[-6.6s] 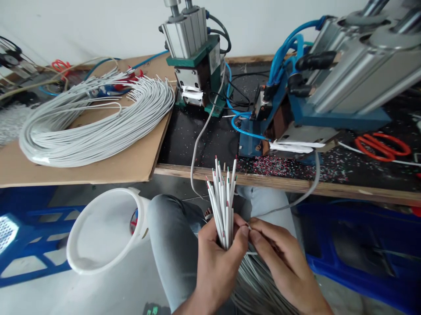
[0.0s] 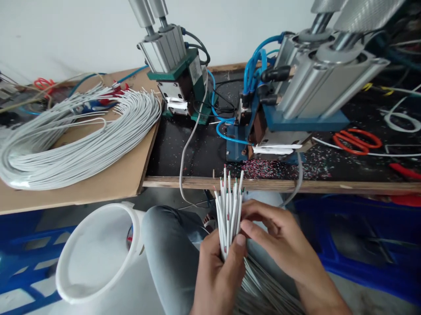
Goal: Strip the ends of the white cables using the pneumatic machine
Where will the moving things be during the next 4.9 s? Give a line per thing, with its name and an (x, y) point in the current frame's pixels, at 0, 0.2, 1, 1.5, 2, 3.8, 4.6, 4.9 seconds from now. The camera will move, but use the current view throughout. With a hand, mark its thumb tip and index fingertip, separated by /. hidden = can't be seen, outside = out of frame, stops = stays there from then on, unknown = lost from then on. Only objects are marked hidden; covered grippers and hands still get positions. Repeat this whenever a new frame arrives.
single white cable: hidden (243, 224) (244, 240) (249, 247) (245, 235) (281, 210) (279, 214) (277, 209)
left hand: (246, 232)/(243, 261) (241, 225)/(249, 246) (239, 237)/(242, 242) (248, 240)/(246, 245) (249, 230)/(242, 238) unknown
right hand: (237, 221)/(231, 220) (246, 218)/(241, 223) (242, 245)/(241, 252) (252, 248)/(243, 247) (245, 242)/(237, 237) (281, 165)/(273, 151) (279, 167)/(272, 152) (278, 174)/(272, 158)

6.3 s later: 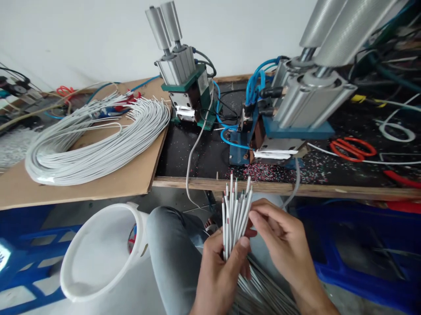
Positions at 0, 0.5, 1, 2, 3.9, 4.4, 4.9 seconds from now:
bundle of white cables: (235, 224) (231, 228) (237, 231) (235, 216) hidden hidden (219, 219)
single white cable: (249, 210) (287, 314) outside (281, 306) (278, 207) (277, 209) (260, 267)
left hand: (248, 233)/(255, 238) (255, 237)/(253, 245) (257, 258)/(256, 258) (254, 227)/(252, 236) unknown
right hand: (250, 215)/(244, 219) (262, 242)/(262, 257) (258, 261)/(255, 273) (255, 234)/(246, 239) (277, 167)/(277, 155) (273, 185)/(272, 171) (256, 256)/(245, 243)

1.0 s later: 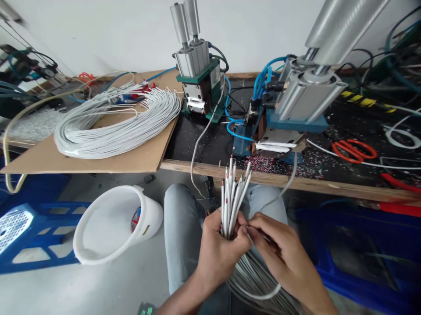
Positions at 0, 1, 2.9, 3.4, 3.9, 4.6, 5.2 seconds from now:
bundle of white cables: (232, 208) (231, 198) hidden hidden (217, 196) (236, 201) (229, 201)
single white cable: (275, 291) (262, 268) (271, 192) (269, 193) (248, 239) hidden hidden
single white cable: hidden hidden hidden hidden hidden (249, 184) (246, 216)
left hand: (246, 230)/(245, 230) (247, 208)/(244, 215) unknown
right hand: (247, 232)/(243, 243) (248, 214)/(239, 219) (275, 159)/(275, 146) (269, 174)/(268, 159) (246, 234)/(237, 217) (252, 191)/(244, 191) (248, 224)/(246, 235)

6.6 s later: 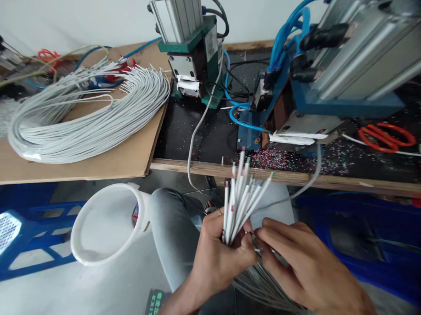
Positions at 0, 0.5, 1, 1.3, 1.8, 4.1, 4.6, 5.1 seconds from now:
bundle of white cables: (237, 212) (230, 208) (231, 209) (232, 208) (236, 203) hidden (231, 204) (240, 215)
single white cable: (255, 240) (255, 230) (256, 223) (257, 223) (258, 218) (293, 193) hidden hidden
left hand: (250, 236)/(254, 241) (251, 223)/(252, 233) (256, 222)/(252, 226) (253, 217)/(251, 224) (257, 213)/(253, 219) unknown
right hand: (263, 244)/(257, 256) (255, 231)/(245, 242) (251, 229)/(240, 225) (250, 227)/(239, 224) (252, 224)/(244, 227) (293, 155)/(300, 138) unknown

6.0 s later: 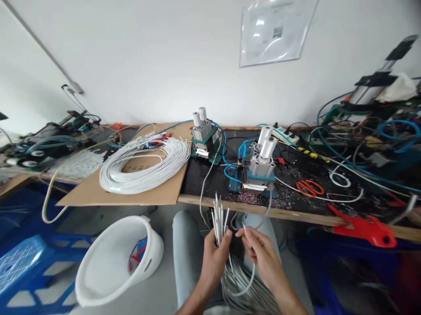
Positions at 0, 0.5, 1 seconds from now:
bundle of white cables: (219, 227) (223, 232) (234, 232)
single white cable: (253, 276) (258, 299) (245, 250)
left hand: (231, 229)/(231, 242) (238, 233)/(236, 244) (246, 240)/(240, 248)
right hand: (245, 231)/(241, 243) (239, 240)/(237, 257) (247, 254)/(242, 259)

